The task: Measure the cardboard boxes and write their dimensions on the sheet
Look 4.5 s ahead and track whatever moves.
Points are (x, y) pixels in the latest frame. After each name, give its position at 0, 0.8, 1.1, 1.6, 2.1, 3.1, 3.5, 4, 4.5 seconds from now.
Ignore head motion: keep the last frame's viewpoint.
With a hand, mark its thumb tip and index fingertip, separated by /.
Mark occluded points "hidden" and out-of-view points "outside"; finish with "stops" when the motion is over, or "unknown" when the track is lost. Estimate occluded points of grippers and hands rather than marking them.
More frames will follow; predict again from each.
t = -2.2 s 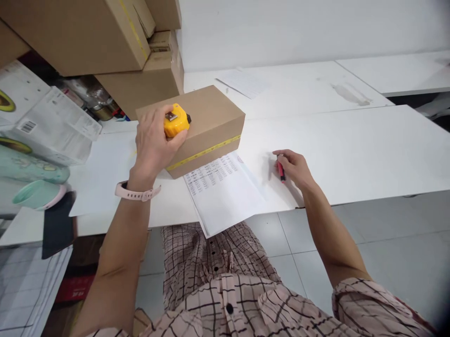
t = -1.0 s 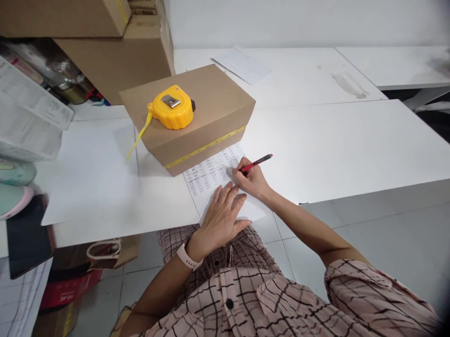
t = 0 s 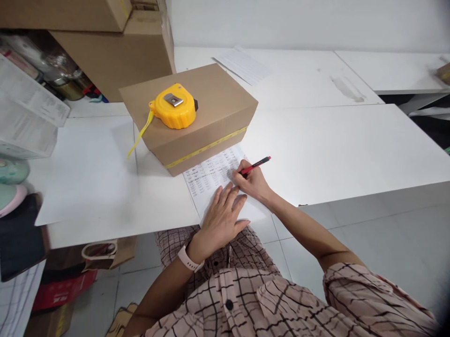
yellow tape measure: (174, 106) (174, 106) (174, 106) (174, 106) (174, 106) (169, 105) (189, 128) (212, 166) (76, 131)
red and black pen: (254, 166) (255, 165) (254, 165) (255, 165) (256, 164) (293, 169) stops
right hand: (232, 173)/(240, 176) (233, 172)/(241, 175) (234, 173)/(241, 176) (234, 171)/(241, 174) (236, 172)/(242, 175) (291, 157)/(280, 147) (302, 150)/(293, 144) (249, 162)/(235, 156) (246, 48)/(255, 53)

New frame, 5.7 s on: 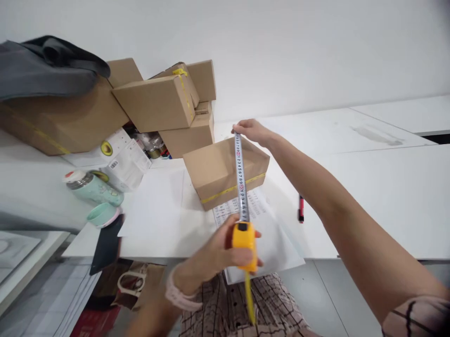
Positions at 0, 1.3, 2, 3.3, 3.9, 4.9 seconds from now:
yellow tape measure: (243, 243) (196, 208) (241, 214) (250, 228) (236, 249) (246, 274)
cardboard box with yellow tape stripe: (225, 170) (226, 171) hidden (227, 154) (228, 170) (229, 169)
left hand: (254, 253)/(249, 222) (205, 208)/(194, 197) (254, 219)/(244, 202) (264, 237)/(252, 217) (249, 266)/(238, 233) (253, 296)/(230, 239)
right hand: (233, 126)/(236, 135) (259, 144)/(251, 148) unknown

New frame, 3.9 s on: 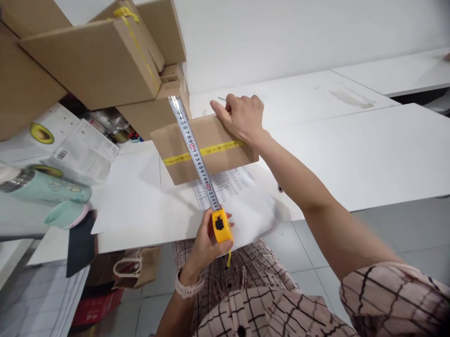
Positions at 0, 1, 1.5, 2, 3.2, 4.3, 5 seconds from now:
yellow tape measure: (221, 227) (231, 248) (181, 136) stops
red and black pen: (280, 188) (280, 188) (282, 181) (287, 180) (260, 179) stops
left hand: (232, 241)/(221, 212) (238, 266)/(212, 219) (190, 151)/(175, 117) (247, 215)/(245, 204) (260, 219)/(251, 200) stops
right hand: (214, 103)/(223, 114) (249, 204)/(242, 203) (280, 170)/(276, 166) (265, 169)/(267, 178) (242, 185)/(250, 188) (245, 185)/(252, 187) (245, 186)/(252, 187)

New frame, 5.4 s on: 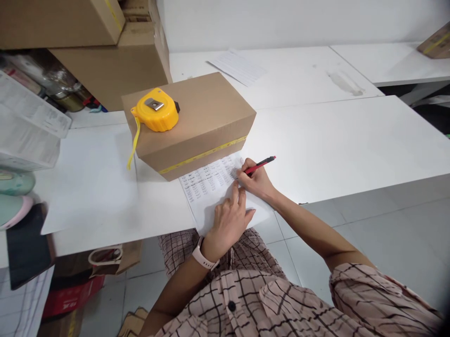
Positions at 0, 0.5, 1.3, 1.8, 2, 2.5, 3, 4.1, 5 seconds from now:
yellow tape measure: (157, 110) (157, 110) (157, 110) (157, 110) (157, 110) (157, 109) hidden (71, 129) (96, 134)
red and black pen: (258, 166) (259, 165) (258, 165) (284, 165) (283, 167) (272, 171) stops
left hand: (250, 209)/(241, 188) (250, 209)/(242, 188) (250, 209)/(242, 188) (249, 213)/(242, 193) (247, 214)/(242, 196) (170, 121)/(137, 92) unknown
right hand: (237, 173)/(245, 175) (238, 172)/(246, 174) (238, 172)/(247, 175) (272, 156)/(270, 153) (278, 162)/(272, 151) (284, 154)/(275, 146) (291, 148)/(279, 140) (247, 54)/(257, 54) (220, 87)/(220, 101)

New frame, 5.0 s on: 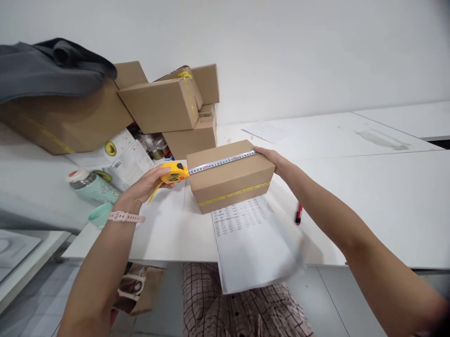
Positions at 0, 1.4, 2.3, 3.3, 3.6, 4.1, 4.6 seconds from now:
yellow tape measure: (174, 172) (255, 216) (184, 180) (265, 240) (265, 239) (246, 261) (261, 286)
cardboard box with yellow tape stripe: (230, 175) (230, 175) (232, 163) (225, 163) (225, 162) (222, 181) (229, 174)
left hand: (174, 169)/(180, 169) (264, 212)/(260, 204) (203, 184)/(188, 169) (286, 252)/(263, 221) (286, 255)/(264, 223) (263, 281)/(244, 239) (277, 313)/(259, 254)
right hand: (253, 147)/(253, 155) (225, 137)/(228, 140) (247, 129)/(249, 139) (235, 127)/(240, 137) (234, 125)/(240, 137) (236, 154)/(244, 150) (292, 147)/(269, 151)

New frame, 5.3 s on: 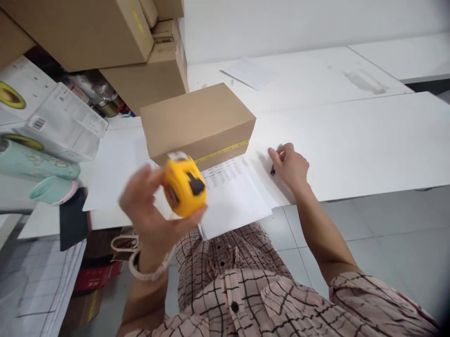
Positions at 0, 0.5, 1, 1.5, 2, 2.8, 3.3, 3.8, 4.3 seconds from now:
yellow tape measure: (204, 167) (180, 121) (175, 123) stops
red and black pen: (276, 164) (280, 158) (263, 170) (262, 158) stops
right hand: (268, 153)/(272, 157) (279, 156)/(276, 150) (244, 164)/(242, 169) (238, 165)/(248, 170) (240, 169)/(249, 173) stops

